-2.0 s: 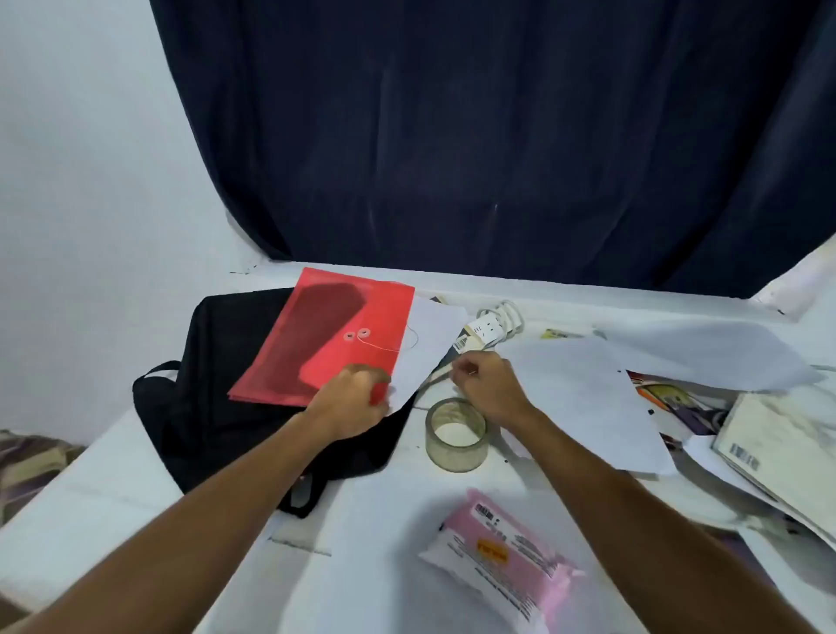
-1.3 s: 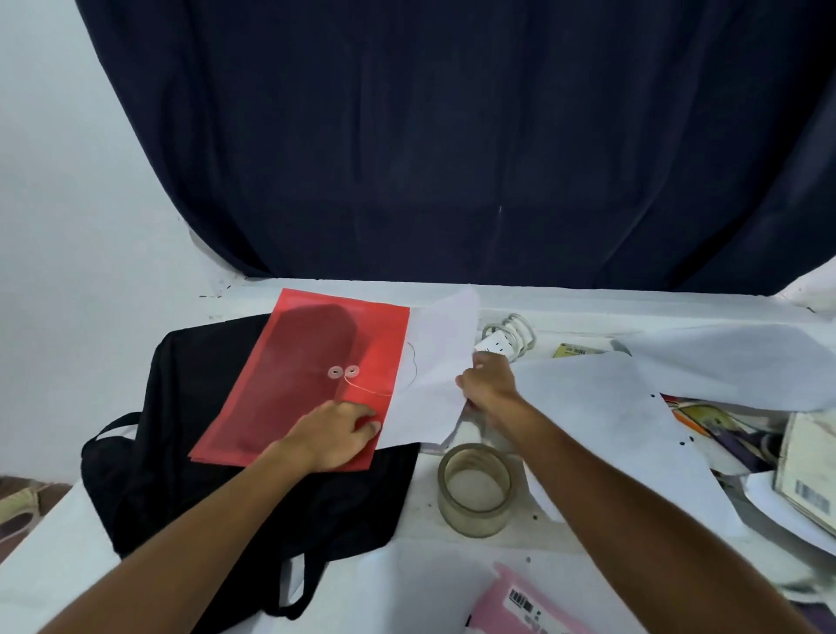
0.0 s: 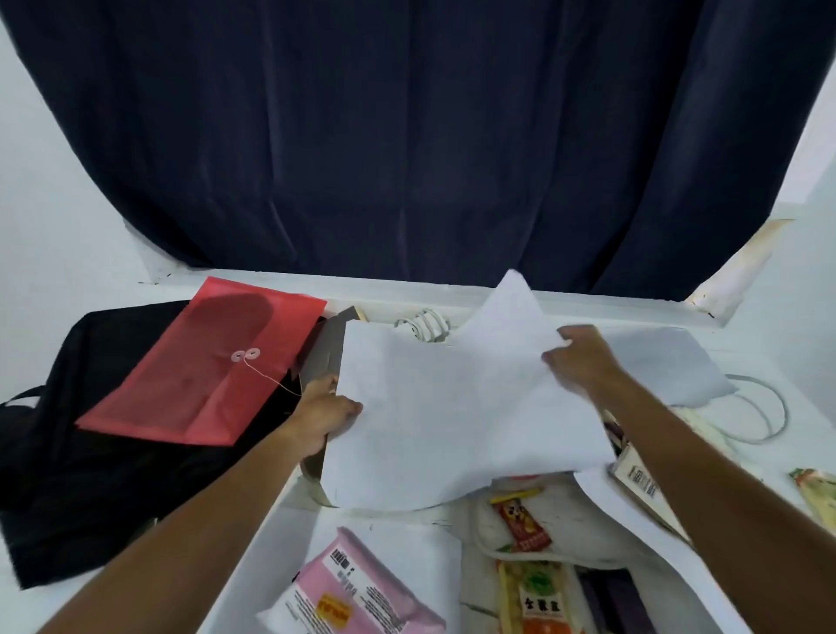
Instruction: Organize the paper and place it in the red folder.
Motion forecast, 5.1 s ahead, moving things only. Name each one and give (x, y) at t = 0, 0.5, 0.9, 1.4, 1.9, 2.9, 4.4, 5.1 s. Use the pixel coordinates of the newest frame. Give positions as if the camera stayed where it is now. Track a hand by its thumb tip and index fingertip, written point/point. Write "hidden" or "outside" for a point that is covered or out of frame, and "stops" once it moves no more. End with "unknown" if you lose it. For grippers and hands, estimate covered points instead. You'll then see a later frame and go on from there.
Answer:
stack of white paper: (398, 418) (396, 432) (423, 389) (448, 397) (481, 406) (491, 381) (582, 434) (502, 347)
white paper sheet: (529, 386) (489, 356) (429, 390) (448, 398) (478, 409) hidden hidden hidden
white paper sheet: (666, 366) (666, 366) (666, 366) (666, 366) (621, 364) (495, 376) (577, 432) (495, 345)
cream book with barcode: (660, 477) (660, 477) (660, 477) (660, 477) (660, 477) (660, 477) (705, 481) (657, 387)
left hand: (359, 411)/(358, 393) (372, 397)/(377, 374) (362, 351)/(383, 353) (411, 375)/(414, 353) (450, 385)/(455, 368) (455, 361)/(461, 347) (540, 411)/(547, 399) (468, 340)/(477, 328)
right hand: (546, 359)/(543, 354) (527, 341)/(523, 331) (473, 377)/(472, 363) (496, 370)/(513, 373) (602, 380)/(614, 384) (560, 381)/(559, 375) (699, 502)/(755, 518) (689, 411)/(687, 389)

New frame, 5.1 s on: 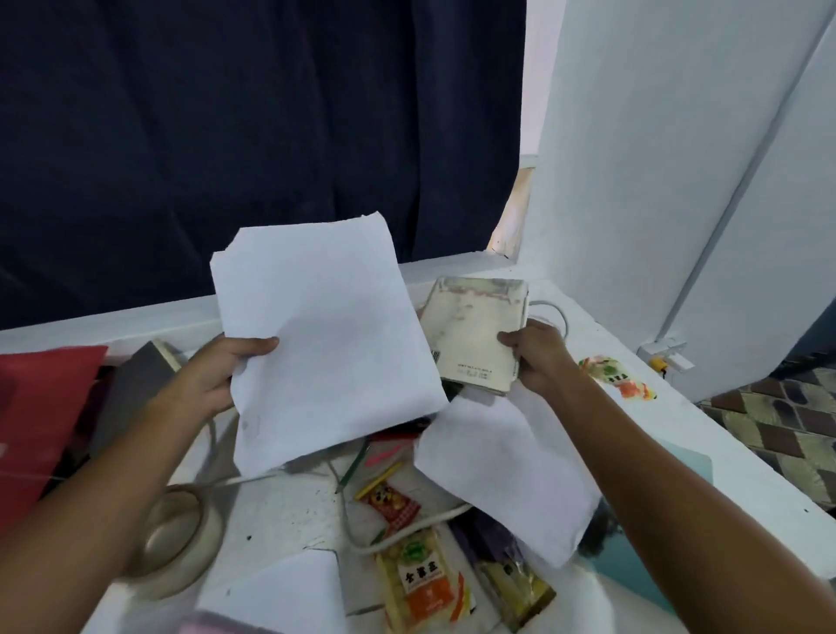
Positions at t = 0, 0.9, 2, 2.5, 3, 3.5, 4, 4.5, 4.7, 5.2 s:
stack of white paper: (327, 340) (424, 376) (414, 409) (404, 419) (401, 397) (184, 477) outside (34, 593) (72, 579) outside
white paper sheet: (327, 337) (426, 370) hidden hidden hidden hidden hidden hidden hidden hidden
white paper sheet: (503, 471) (553, 451) (572, 297) (505, 273) (415, 396) (201, 462) hidden hidden hidden hidden
white paper sheet: (274, 595) (274, 595) (274, 595) (274, 595) (274, 595) (274, 595) (274, 595) (274, 595) (274, 595) outside
cream book with barcode: (473, 332) hidden hidden hidden hidden (386, 371) stops
pink wipes pack: (216, 626) (216, 626) (216, 626) (216, 626) (216, 626) (216, 626) outside (301, 542) (384, 494) outside
left hand: (287, 344)/(296, 328) (383, 368)/(389, 348) (374, 403)/(382, 384) (367, 392)/(369, 374) (338, 387)/(356, 376) (72, 531)/(81, 475) outside outside outside outside
right hand: (498, 345)/(494, 327) (621, 406)/(628, 415) (608, 297)/(605, 285) (572, 256)/(574, 241) (474, 352)/(473, 347) (303, 394)/(292, 415) outside (299, 544)/(329, 477) (381, 485)/(404, 450) outside

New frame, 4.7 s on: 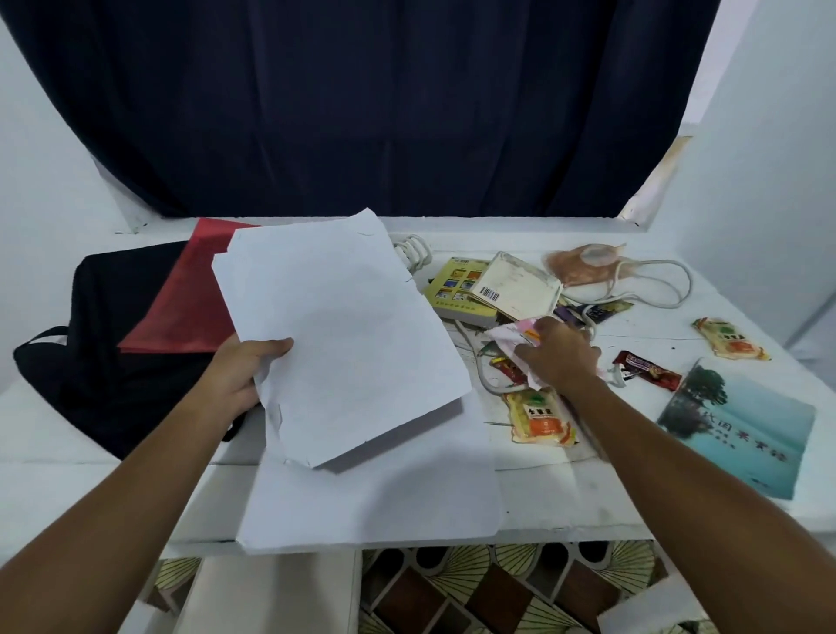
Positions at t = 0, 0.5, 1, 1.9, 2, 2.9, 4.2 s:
stack of white paper: (342, 337) (294, 344) (241, 391) (269, 400) (262, 404) (310, 464) (372, 323)
white paper sheet: (379, 486) (376, 486) (402, 468) (425, 458) (425, 461) (578, 447) hidden
pink wipes pack: (529, 345) (541, 363) stops
left hand: (296, 348)/(299, 324) (248, 363)/(251, 335) (189, 412)/(196, 386) (219, 424)/(230, 399) (213, 428)/(225, 402) (270, 450)/(286, 433) (314, 335)/(308, 306)
right hand: (519, 349)/(536, 334) (406, 432)/(410, 400) (384, 541)/(358, 493) (393, 494)/(374, 544) (388, 505)/(379, 540) (649, 513)/(601, 464) (432, 342)/(431, 317)

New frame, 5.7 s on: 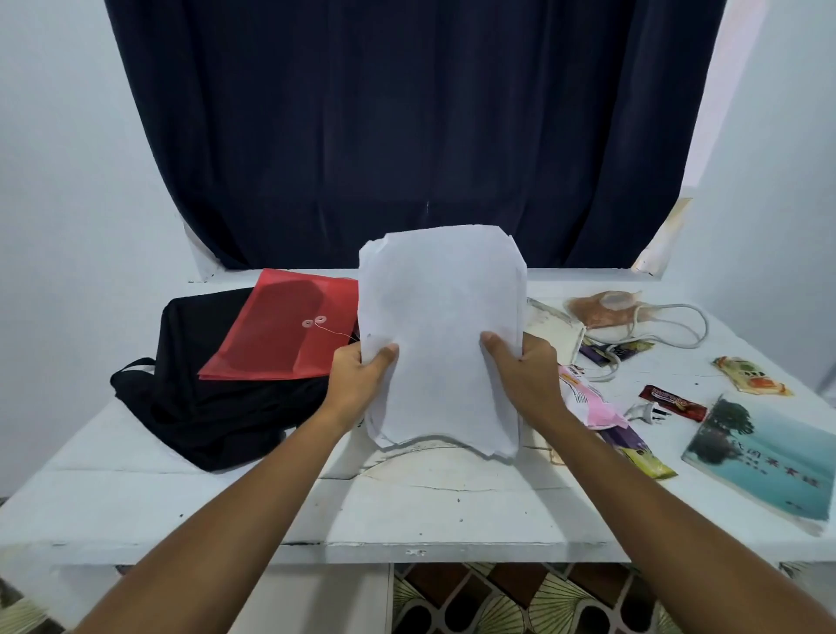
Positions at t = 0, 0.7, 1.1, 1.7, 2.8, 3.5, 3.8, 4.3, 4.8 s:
red string-tie folder: (285, 327) (285, 327) (285, 327) (271, 307) (293, 318) (288, 301) (287, 302) (288, 312) (276, 307)
stack of white paper: (441, 337) (450, 348) (398, 354) (371, 311) (429, 319) (405, 308) (400, 291) (384, 320) (363, 312)
left hand: (394, 346)/(396, 357) (411, 380)/(409, 372) (356, 361)/(355, 342) (292, 318)/(294, 330) (338, 356)/(343, 346) (322, 298)/(342, 327) (329, 304)/(317, 341) (318, 337)/(315, 344) (308, 324)/(308, 337)
right hand: (488, 332)/(489, 350) (485, 367)/(491, 361) (442, 355)/(441, 339) (402, 314)/(401, 304) (452, 298)/(447, 293) (442, 287)/(441, 288) (443, 276)/(440, 275) (416, 312)/(422, 311) (400, 307)/(396, 302)

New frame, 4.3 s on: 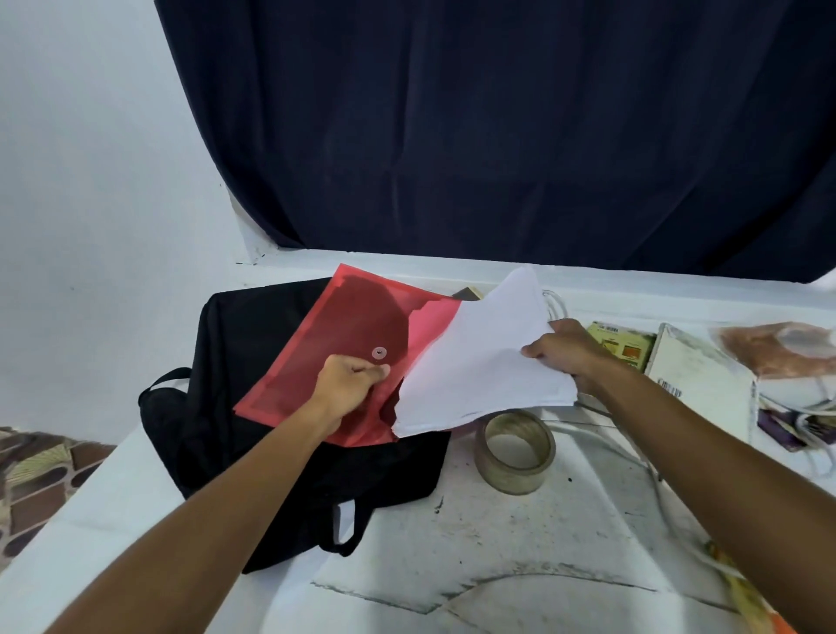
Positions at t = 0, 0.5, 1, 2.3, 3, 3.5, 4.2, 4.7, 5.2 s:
red string-tie folder: (353, 356) (337, 349) (341, 346) (365, 351) (378, 363) (369, 372) (361, 381) (375, 386) (352, 326)
stack of white paper: (477, 356) (451, 346) (441, 351) (396, 348) (411, 364) (399, 371) (386, 374) hidden hidden
left hand: (387, 373)/(384, 389) (376, 356)/(376, 379) (377, 343)/(378, 362) (385, 340)/(386, 364) (414, 360)/(410, 381) (417, 360)/(410, 382) (408, 366)/(410, 384) (325, 363)/(308, 367) (302, 321)/(299, 310)
right hand: (525, 352)/(530, 347) (503, 343)/(499, 339) (476, 342)/(467, 329) (436, 366)/(421, 353) (460, 334)/(458, 336) (456, 334)/(454, 336) (438, 400)/(428, 391) (435, 390)/(424, 373) (489, 254)/(475, 248)

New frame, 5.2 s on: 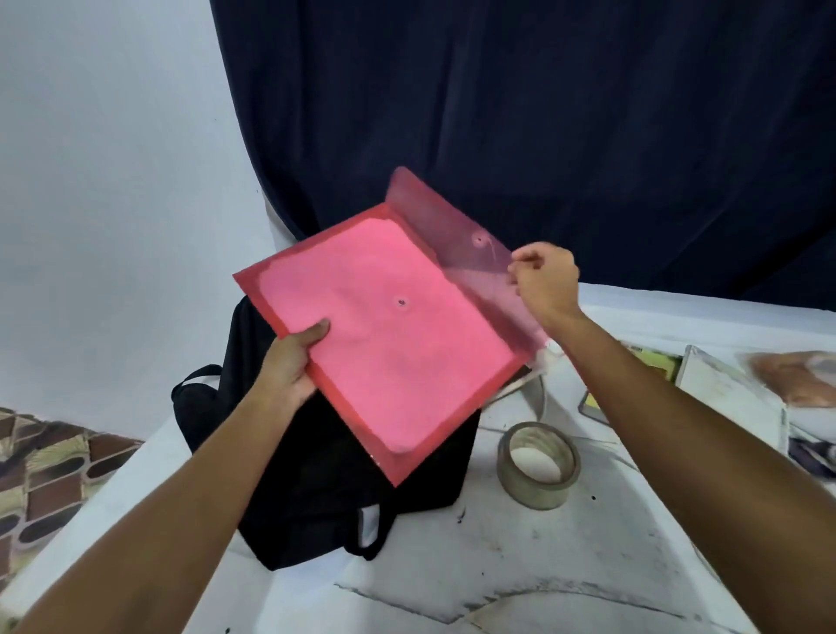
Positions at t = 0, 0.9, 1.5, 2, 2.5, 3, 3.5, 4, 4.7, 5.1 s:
red string-tie folder: (385, 333) (413, 386) (447, 447) (441, 437) (435, 442) (437, 460) (432, 463) (439, 477) (428, 493) (428, 481)
left hand: (336, 327)/(332, 316) (177, 299)/(292, 316) (404, 399)/(414, 379) (399, 396)/(404, 381) (383, 417)/(392, 395) (386, 425)/(394, 411) (379, 432)/(384, 416) (383, 408)/(393, 413) (376, 419)/(385, 422) (377, 417)/(385, 419)
right hand: (520, 270)/(507, 263) (518, 354)/(493, 323) (501, 298)/(491, 288) (395, 363)/(406, 370) (528, 359)/(528, 345) (424, 404)/(425, 410) (450, 421)/(430, 426) (409, 434)/(395, 446) (444, 414)/(438, 425) (436, 452)/(446, 472)

